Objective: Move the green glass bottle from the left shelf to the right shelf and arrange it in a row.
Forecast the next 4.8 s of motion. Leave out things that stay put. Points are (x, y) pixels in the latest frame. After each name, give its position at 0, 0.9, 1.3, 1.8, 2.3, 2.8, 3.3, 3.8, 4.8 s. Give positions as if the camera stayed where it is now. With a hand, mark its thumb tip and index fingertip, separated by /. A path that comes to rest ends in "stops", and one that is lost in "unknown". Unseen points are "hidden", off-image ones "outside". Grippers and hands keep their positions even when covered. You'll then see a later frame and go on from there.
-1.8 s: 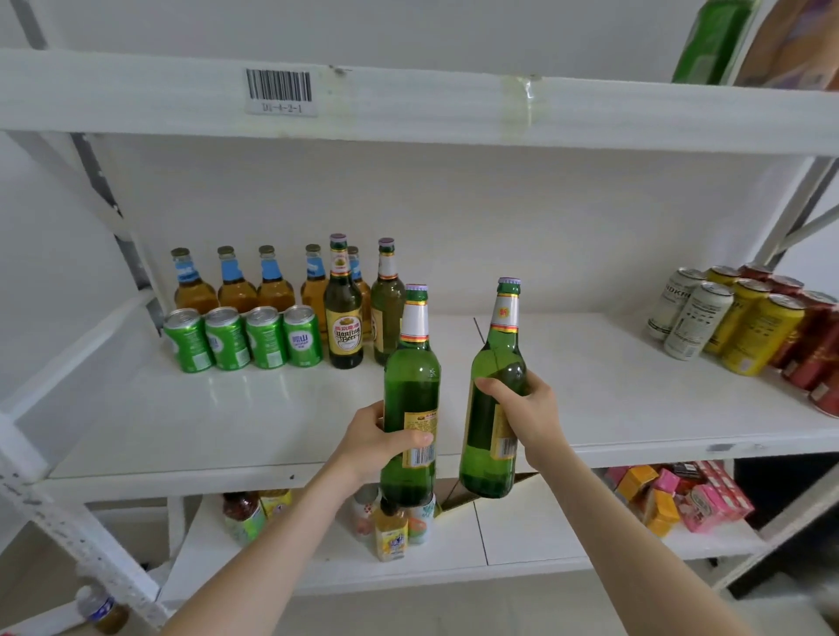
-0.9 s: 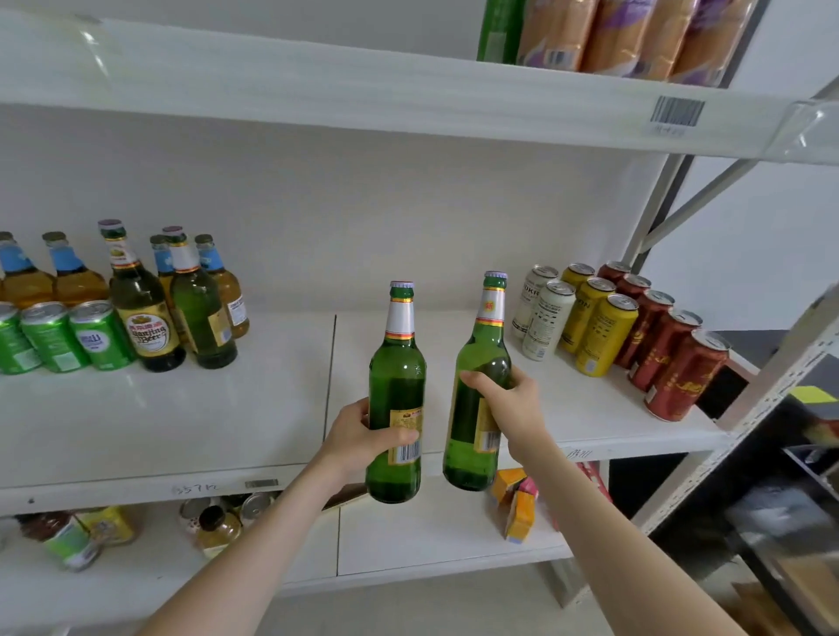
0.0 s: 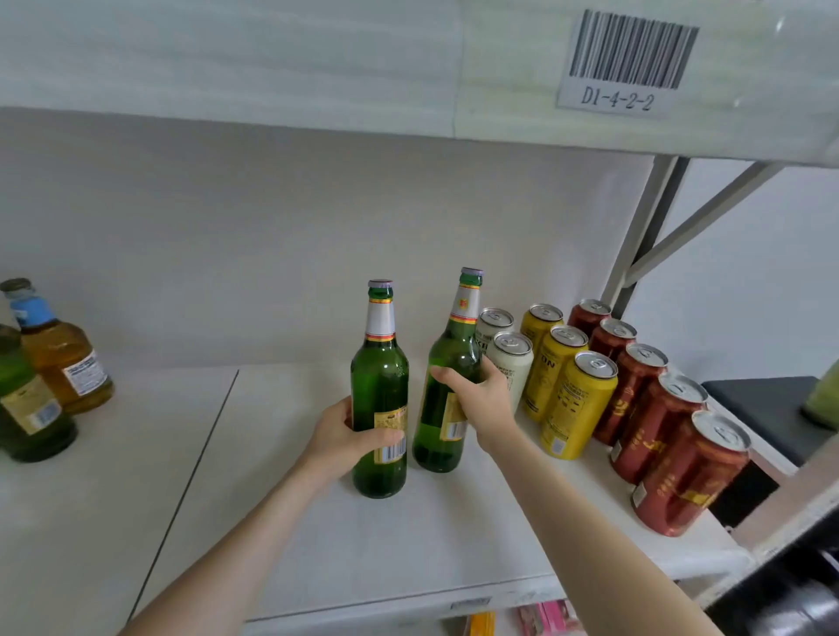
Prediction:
green glass beer bottle: (450, 380) (435, 338) stops
green glass beer bottle: (379, 399) (380, 377) (377, 380) (378, 381) (398, 390) (451, 388) (449, 376) stops
left hand: (400, 434)/(392, 405) (401, 411)/(388, 380) (400, 419)/(388, 383) (381, 376)/(379, 377) (399, 377)/(400, 380) (458, 375)/(446, 381) (456, 363)/(434, 377) (454, 355)/(432, 374) (385, 435)/(373, 411)
right hand: (433, 369)/(448, 353) (416, 336)/(441, 316) (428, 349)/(447, 337) (415, 429)/(435, 404) (389, 439)/(410, 398) (438, 431)/(463, 396) (439, 420)/(462, 384) (439, 412)/(458, 382) (452, 448)/(472, 420)

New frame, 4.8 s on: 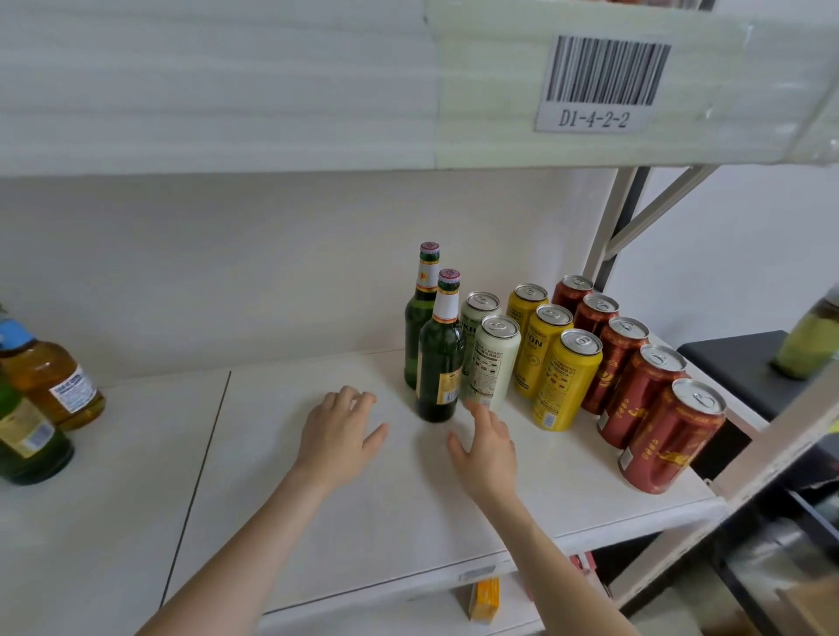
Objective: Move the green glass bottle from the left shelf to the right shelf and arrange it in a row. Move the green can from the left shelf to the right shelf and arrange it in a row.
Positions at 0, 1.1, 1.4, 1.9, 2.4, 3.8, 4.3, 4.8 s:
green glass beer bottle: (20, 425) (20, 425) (20, 425) (20, 425) (20, 425) (7, 406) (13, 432) outside
left hand: (384, 425)/(370, 402) outside/(223, 581) outside outside outside outside outside outside
right hand: (450, 431)/(467, 403) outside/(372, 568) outside outside outside outside outside outside

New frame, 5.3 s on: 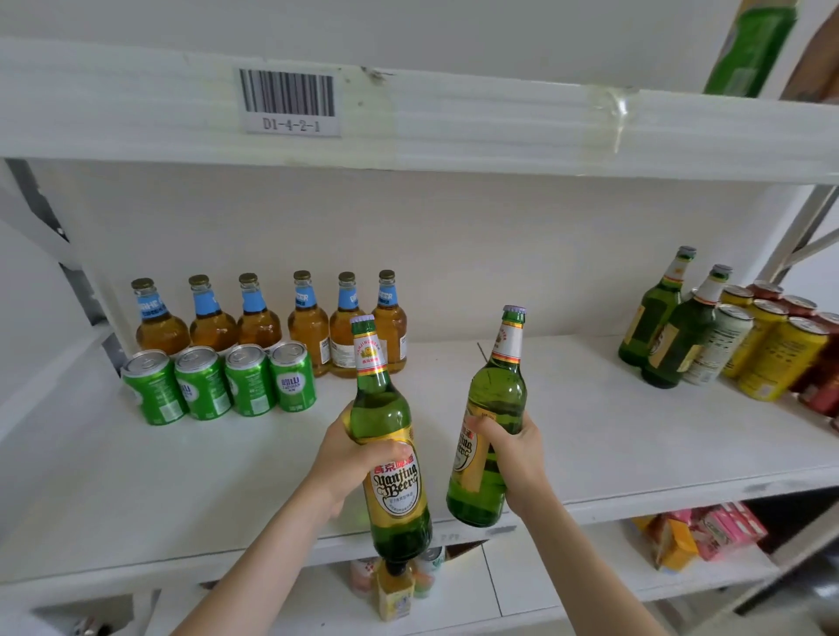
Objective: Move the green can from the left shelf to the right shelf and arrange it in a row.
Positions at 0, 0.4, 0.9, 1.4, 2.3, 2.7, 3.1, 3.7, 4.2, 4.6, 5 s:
green glass beer bottle: (488, 425) (590, 452) (668, 433) (744, 411) (732, 366) (718, 359) (706, 356) (702, 349) stops
green glass beer bottle: (387, 450) (487, 488) (580, 447) (668, 419) (694, 377) (683, 369) (688, 371) (695, 374) (719, 392) (737, 389) (729, 384)
left hand: (410, 455)/(399, 420) (520, 494)/(488, 451) (618, 451)/(578, 415) (705, 422)/(662, 392) (730, 387)/(684, 355) (714, 383)/(676, 347) (718, 388)/(683, 348) (720, 381)/(683, 364) (765, 398)/(707, 383) (791, 395)/(718, 390) (783, 390)/(716, 387)
right hand: (468, 423)/(475, 407) (568, 450)/(571, 433) (646, 426)/(648, 413) (729, 409)/(716, 396) (709, 373)/(720, 353) (696, 368)/(713, 341) (688, 367)/(699, 340) (717, 421)/(721, 395) (730, 450)/(725, 413) (739, 438)/(744, 406) (733, 432)/(736, 402)

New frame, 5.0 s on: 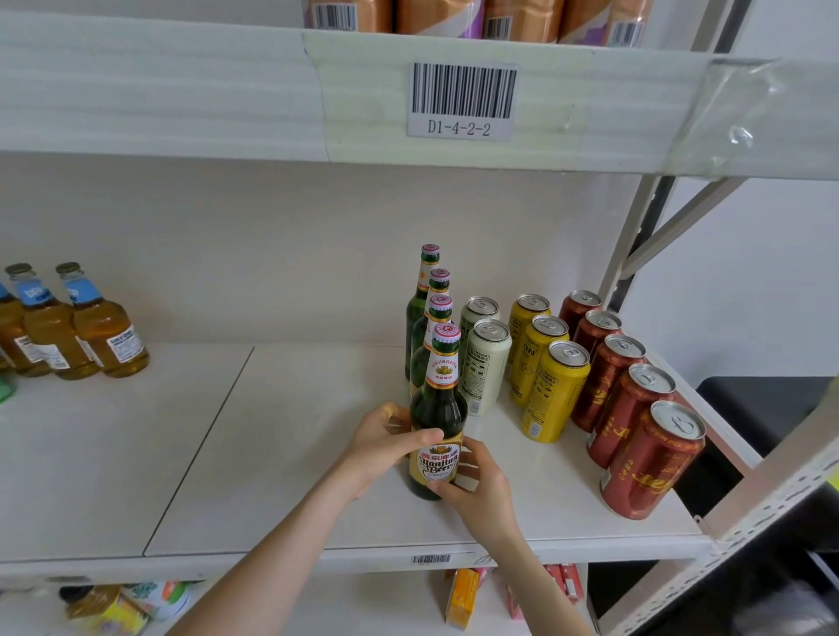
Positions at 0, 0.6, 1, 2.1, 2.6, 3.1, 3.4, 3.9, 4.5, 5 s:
left hand: (445, 439)/(419, 424) (444, 436)/(419, 424) (406, 435)/(411, 441) outside/(72, 567) outside outside outside outside outside outside
right hand: (431, 483)/(449, 444) (432, 482)/(449, 445) (439, 485)/(459, 448) outside/(222, 573) (54, 598)/(94, 527) outside outside outside outside outside

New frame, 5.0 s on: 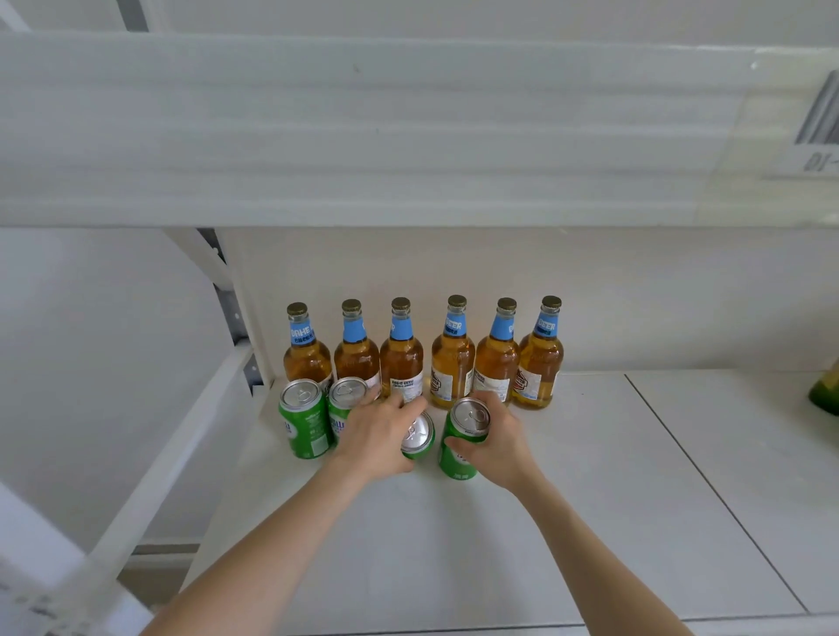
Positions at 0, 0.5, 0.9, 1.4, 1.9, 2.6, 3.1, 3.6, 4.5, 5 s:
small green can: (464, 438) (480, 486) (507, 549) outside outside outside outside outside (799, 386) (802, 379)
small green can: (417, 435) (406, 490) (399, 574) outside outside outside outside outside (806, 413) (803, 415)
left hand: (412, 466)/(421, 407) (421, 520)/(403, 456) (423, 600)/(390, 521) outside/(478, 614) outside outside outside outside (828, 426)/(786, 387) (830, 427)/(784, 387)
right hand: (444, 443)/(465, 400) (461, 486)/(488, 442) (485, 550)/(520, 495) outside/(640, 575) outside outside outside outside (785, 377)/(799, 352) (817, 440)/(819, 410)

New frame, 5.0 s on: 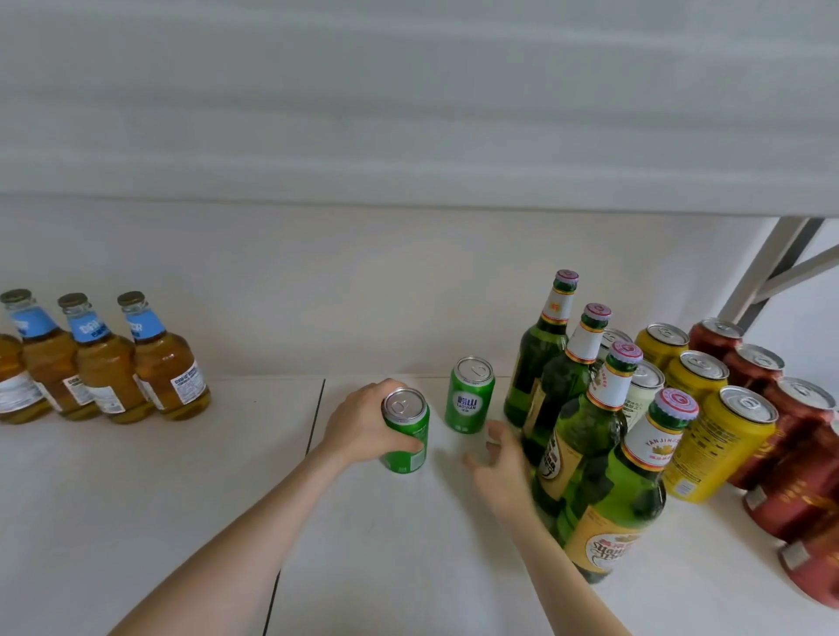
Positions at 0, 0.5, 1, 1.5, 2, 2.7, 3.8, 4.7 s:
small green can: (405, 430) (421, 438) (478, 443) (483, 432) stops
left hand: (423, 445)/(411, 398) (439, 435)/(428, 406) (496, 444)/(471, 411) (501, 433)/(468, 411) (498, 428)/(466, 411) (439, 430)/(436, 428) outside outside
right hand: (462, 455)/(486, 421) (421, 476)/(440, 439) (469, 476)/(491, 442) (471, 462)/(495, 432) (468, 459)/(492, 429) (481, 488)/(509, 450) outside outside

